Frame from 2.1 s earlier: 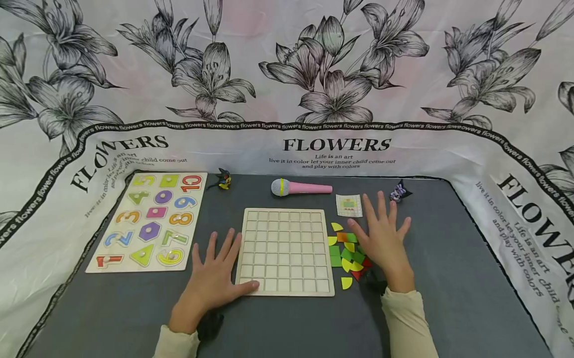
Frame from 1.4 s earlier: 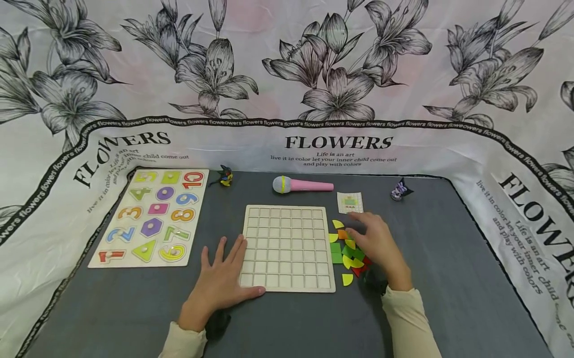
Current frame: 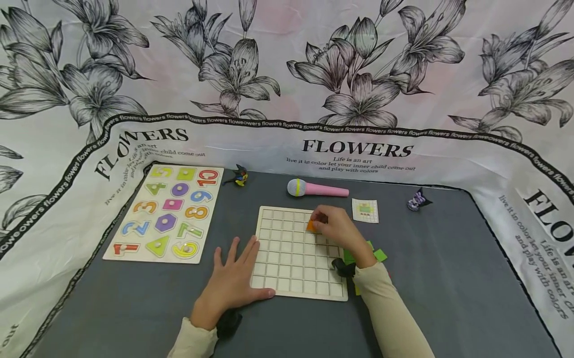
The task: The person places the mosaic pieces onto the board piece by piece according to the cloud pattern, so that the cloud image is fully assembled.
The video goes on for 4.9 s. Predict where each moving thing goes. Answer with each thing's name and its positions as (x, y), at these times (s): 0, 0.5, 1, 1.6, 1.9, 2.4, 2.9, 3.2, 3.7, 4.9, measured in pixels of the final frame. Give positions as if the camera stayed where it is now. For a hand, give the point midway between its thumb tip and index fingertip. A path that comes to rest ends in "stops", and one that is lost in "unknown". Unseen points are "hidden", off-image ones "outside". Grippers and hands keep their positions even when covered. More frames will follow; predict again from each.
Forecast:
orange square tile: (311, 227) (298, 225) stops
yellow quarter-circle tile: (352, 231) (352, 231) (352, 231) (352, 230) (352, 230) (342, 228) (315, 227) (310, 228) stops
right hand: (316, 222) (302, 222) (306, 222) (350, 225) (355, 231) (345, 224) (321, 224) (315, 225) (312, 225) (349, 239)

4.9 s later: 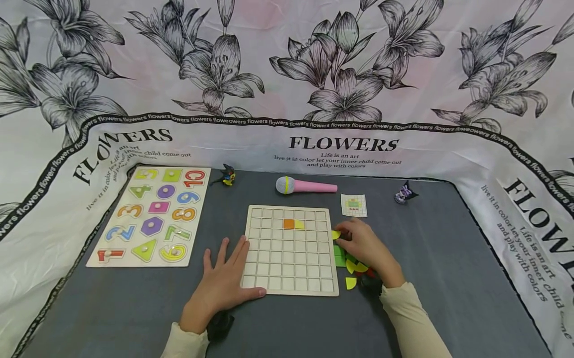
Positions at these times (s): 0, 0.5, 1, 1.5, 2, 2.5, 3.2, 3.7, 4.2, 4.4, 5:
yellow quarter-circle tile: (335, 235) (338, 231) (323, 229) (315, 228) (310, 234) stops
yellow quarter-circle tile: hidden hidden hidden hidden hidden hidden hidden (357, 249) (357, 244) (353, 240) (327, 239)
right hand: (339, 235) (338, 230) (325, 228) (318, 228) (316, 232) (316, 233) (350, 240) (362, 250) (360, 245) (357, 240) (331, 240)

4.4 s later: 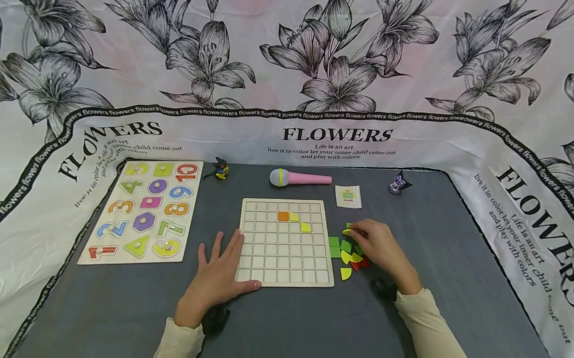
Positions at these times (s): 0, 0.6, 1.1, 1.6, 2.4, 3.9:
yellow quarter-circle tile: (347, 232) (321, 232) (311, 235) (304, 238) stops
right hand: (352, 232) (326, 232) (315, 232) (310, 235) (311, 233) (342, 243)

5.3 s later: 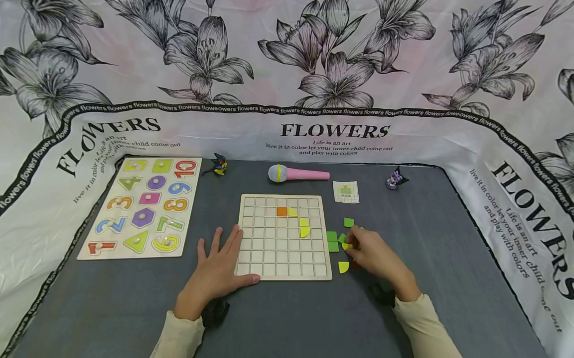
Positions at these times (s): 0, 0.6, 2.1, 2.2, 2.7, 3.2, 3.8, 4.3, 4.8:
yellow quarter-circle tile: (347, 246) (314, 224) (270, 213) stops
right hand: (348, 247) (318, 223) (276, 210) (277, 209) (297, 207) (330, 220) (359, 247) (359, 255) (358, 254)

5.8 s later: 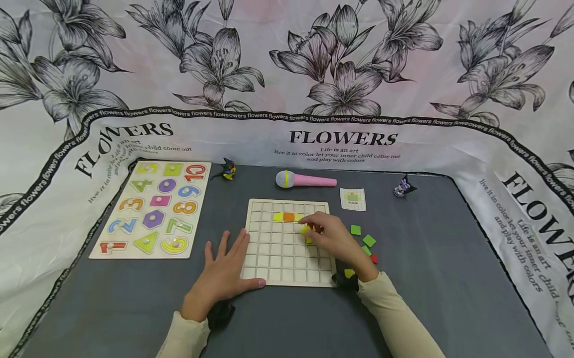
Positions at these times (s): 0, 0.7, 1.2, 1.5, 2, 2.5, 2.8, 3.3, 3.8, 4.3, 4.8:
yellow quarter-circle tile: (306, 229) (269, 223) (264, 224) stops
yellow quarter-circle tile: (349, 272) (349, 272) (349, 272) (349, 272) (349, 272) (349, 272) (349, 272) (350, 272) (347, 274) (311, 264) (276, 243)
right hand: (307, 228) (274, 221) (269, 223) (269, 224) (269, 221) (312, 229) (338, 243) (351, 273) (347, 273) (314, 264) (282, 241)

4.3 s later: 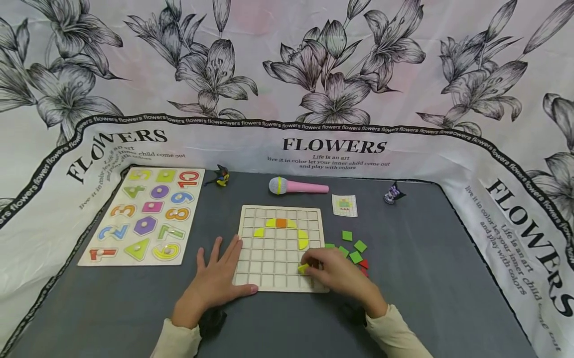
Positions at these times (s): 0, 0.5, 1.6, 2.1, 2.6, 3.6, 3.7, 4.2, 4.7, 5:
yellow quarter-circle tile: (303, 268) (269, 248) (258, 243) stops
right hand: (306, 269) (275, 246) (265, 240) (267, 238) (266, 240) (305, 229) (314, 227) (347, 226) (351, 235) (349, 233)

